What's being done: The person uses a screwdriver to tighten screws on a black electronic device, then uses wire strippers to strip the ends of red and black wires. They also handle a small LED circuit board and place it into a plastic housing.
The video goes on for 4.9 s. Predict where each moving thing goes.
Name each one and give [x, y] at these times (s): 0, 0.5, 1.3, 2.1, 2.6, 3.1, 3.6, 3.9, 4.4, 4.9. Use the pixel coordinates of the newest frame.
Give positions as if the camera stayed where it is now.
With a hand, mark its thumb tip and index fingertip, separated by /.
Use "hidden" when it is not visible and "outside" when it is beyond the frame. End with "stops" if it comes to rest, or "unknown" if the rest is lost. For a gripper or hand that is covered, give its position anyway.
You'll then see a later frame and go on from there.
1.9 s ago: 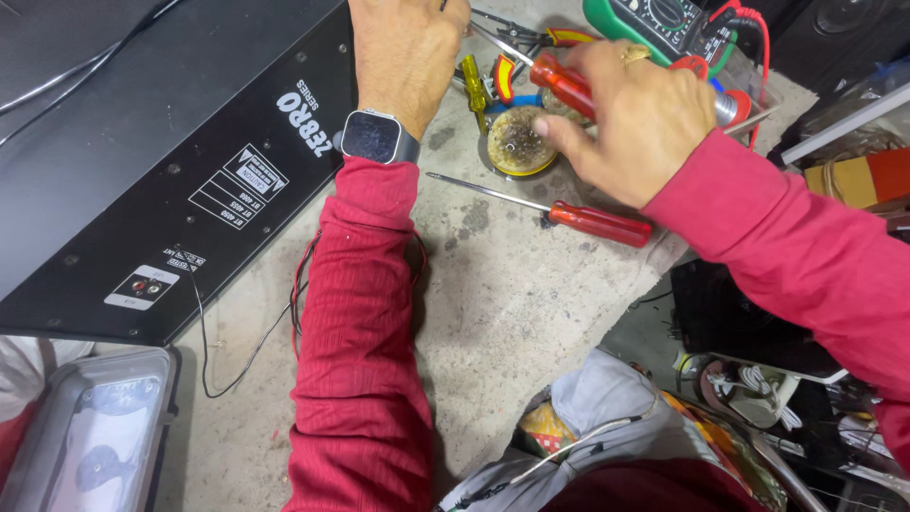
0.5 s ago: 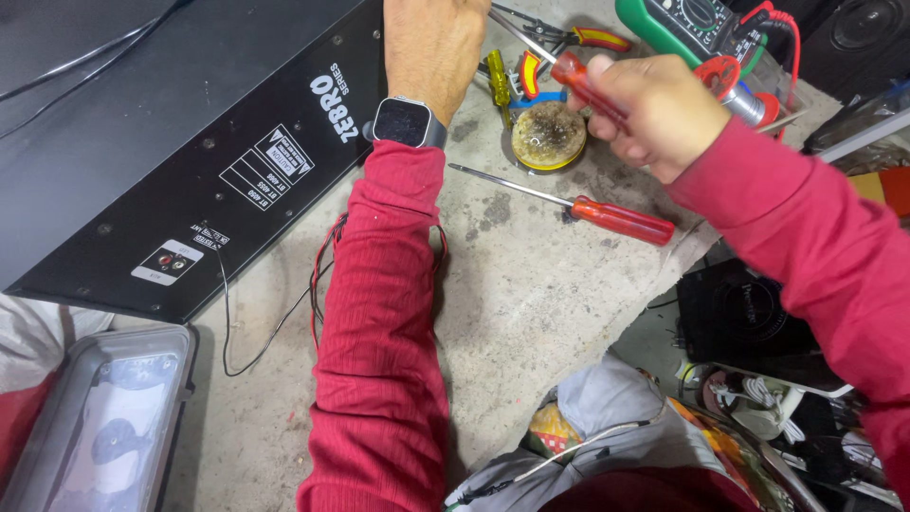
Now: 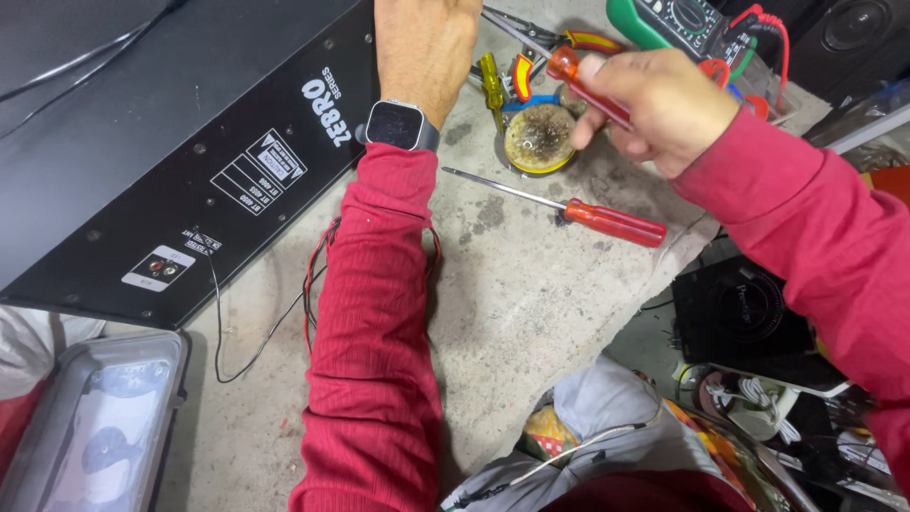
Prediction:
screwdriver with orange-red handle: [563, 65] [565, 52] [565, 60] [638, 200] [629, 219] [636, 203] [654, 179] [646, 190] outside [769, 299]
round yellow flux tin: [540, 138] [540, 138] [540, 138] [540, 138] [540, 138] [544, 141] [577, 99] stops
right hand: [571, 62]/[552, 100] [575, 79]/[597, 44] [578, 60]/[578, 99] [654, 232]/[635, 208] [644, 248]/[641, 217] [643, 231]/[648, 201] [658, 203]/[672, 180] [656, 217]/[660, 188] [826, 229]/[879, 219] [729, 297]/[746, 296]

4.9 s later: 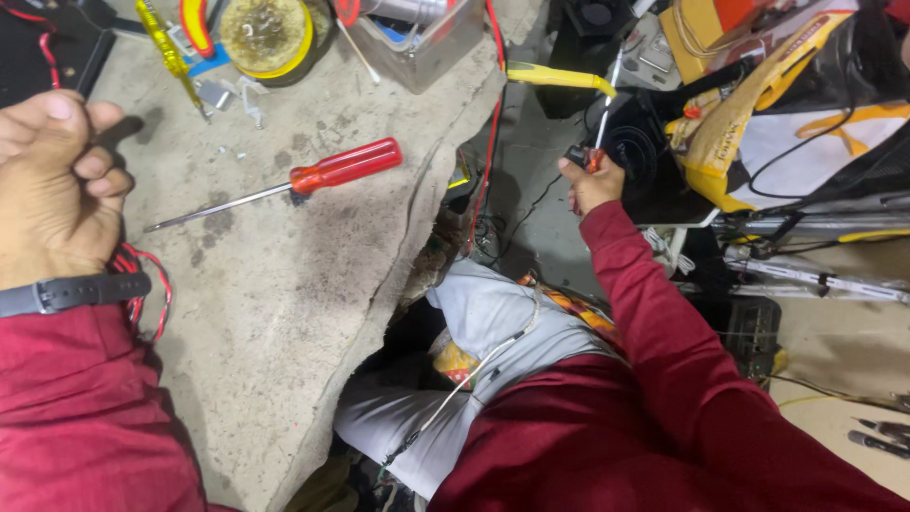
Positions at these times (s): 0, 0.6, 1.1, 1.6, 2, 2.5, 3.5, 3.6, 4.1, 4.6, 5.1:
screwdriver with orange-red handle: [596, 154] [601, 146] [651, 113] [322, 175] [313, 168] [232, 127] [174, 104] [171, 101] [201, 114] [208, 122] [189, 134]
screwdriver with red handle and thin shaft: [294, 182] [294, 182] [294, 182] [294, 182] [294, 182] [294, 182] [294, 182] [294, 182] [249, 132] [356, 115] [212, 194]
left hand: [62, 103]/[65, 108] [33, 84]/[47, 90] outside/[24, 74] outside/[98, 53] [28, 26]/[111, 61] [107, 76]/[139, 68] [136, 73]/[151, 88] [145, 72]/[157, 84] [140, 83]/[144, 86] [147, 86]/[155, 95] [149, 81]/[161, 104]
right hand: [562, 165]/[578, 158] [558, 156]/[581, 145] [599, 146]/[641, 116] [351, 206]/[331, 152] [342, 199]/[298, 161] [239, 176]/[208, 127] [169, 131]/[188, 96] [172, 132]/[192, 85] [307, 142]/[275, 98] [419, 122]/[422, 83] [238, 192]/[227, 141]

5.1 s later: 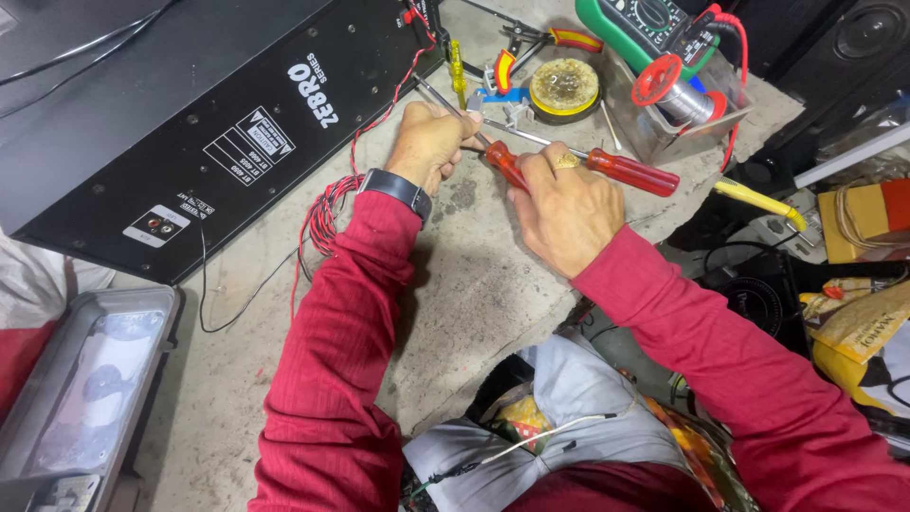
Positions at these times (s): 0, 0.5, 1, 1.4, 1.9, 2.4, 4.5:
screwdriver with orange-red handle: [495, 152] [501, 137] [500, 134] [496, 136] [500, 131] [489, 147] [524, 126]
left hand: [479, 114]/[474, 130] [475, 102]/[475, 119] [469, 87]/[469, 106] [463, 95]/[465, 112] [468, 100]/[473, 114] [471, 100]/[472, 119] [497, 82]/[500, 101]
right hand: [519, 198]/[532, 164] [507, 170]/[536, 146] [503, 153]/[526, 144] [493, 156]/[519, 145] [502, 135]/[495, 165] [485, 164]/[513, 137] [526, 124]/[520, 147]

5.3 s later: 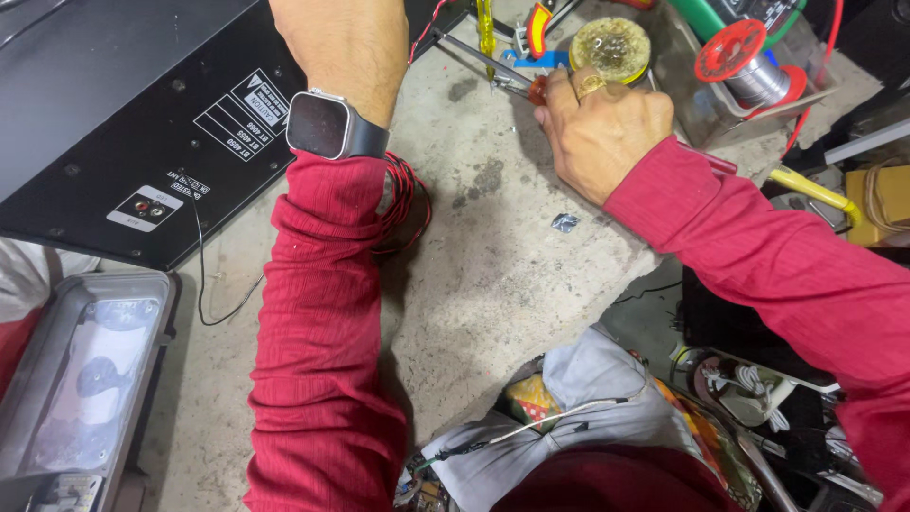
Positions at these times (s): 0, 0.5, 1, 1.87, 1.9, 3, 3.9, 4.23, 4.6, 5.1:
screwdriver with orange-red handle: [536, 90] [546, 89] [585, 107] [684, 168] [683, 168] [652, 97] [597, 68] [591, 50] [607, 52] [587, 108]
black Zebro speaker box: [178, 100] [178, 100] [178, 100] [178, 100] [178, 100] [178, 100] [222, 62] [204, 17] outside outside
left hand: outside/[411, 17] outside/[397, 13] outside [525, 59]/outside [525, 59]/outside [467, 8]/outside outside outside outside outside
right hand: [546, 109]/[565, 92] [554, 94]/[576, 111] [587, 116]/[578, 123] [684, 203]/[703, 147] [684, 203]/[703, 147] [660, 122]/[664, 92] [599, 93]/[617, 58] [603, 79]/[623, 79] [604, 78]/[632, 64] [594, 122]/[600, 122]

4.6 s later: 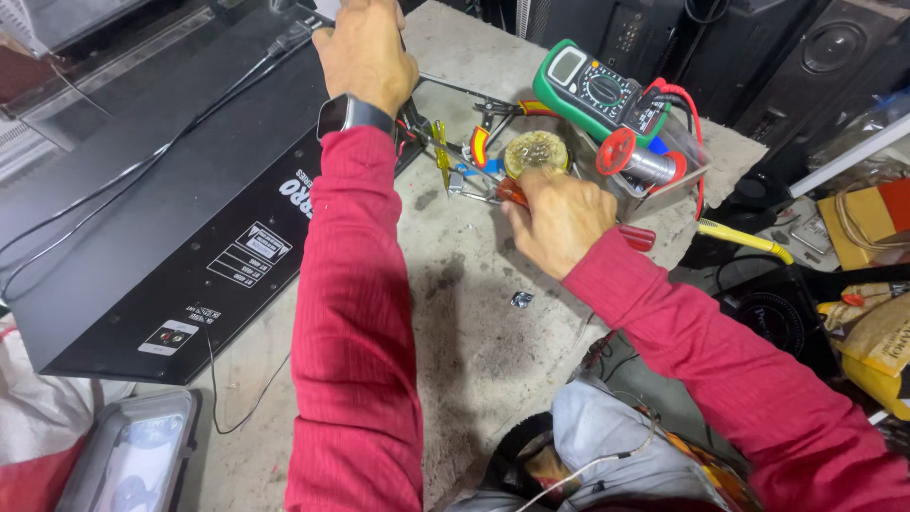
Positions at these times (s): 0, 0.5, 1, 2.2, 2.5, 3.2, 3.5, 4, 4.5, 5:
screwdriver with orange-red handle: [506, 189] [502, 230] [505, 241] [515, 246] [506, 245] stops
black Zebro speaker box: [199, 192] [210, 200] [206, 259] stops
left hand: [393, 62]/[392, 17] [415, 137]/[361, 58] [466, 209]/[472, 200] [499, 225]/[505, 209] [496, 223]/[498, 218] [490, 213]/[490, 208] [486, 211]/[487, 205] stops
right hand: [509, 208]/[529, 194] [509, 241]/[517, 238] [515, 239]/[507, 252] [516, 276]/[536, 267] [517, 283]/[540, 260] [520, 257]/[519, 273] [518, 251]/[510, 273] [500, 261]/[502, 272] [502, 264]/[515, 260] [513, 258]/[512, 265]

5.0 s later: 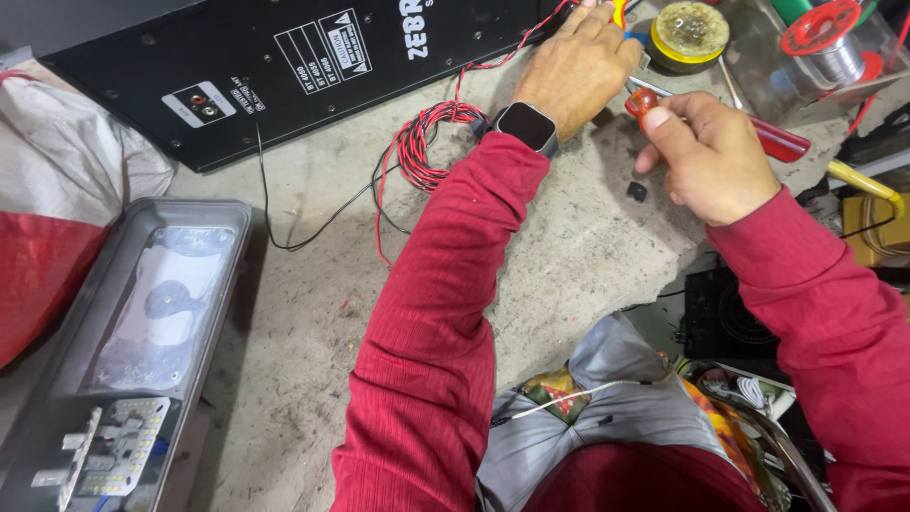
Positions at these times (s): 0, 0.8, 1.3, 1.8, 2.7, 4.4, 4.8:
screwdriver with orange-red handle: [641, 104] [692, 105] hidden hidden hidden hidden hidden
black Zebro speaker box: [291, 46] [291, 46] [291, 46] outside outside hidden [353, 32]
coil of red and black wire: [438, 144] [438, 144] [446, 159] [110, 55] hidden hidden hidden
left hand: [612, 65]/[613, 55] outside [412, 142]/[391, 123] outside unknown
right hand: [658, 119]/[641, 133] [693, 141]/[726, 109] outside outside outside outside outside

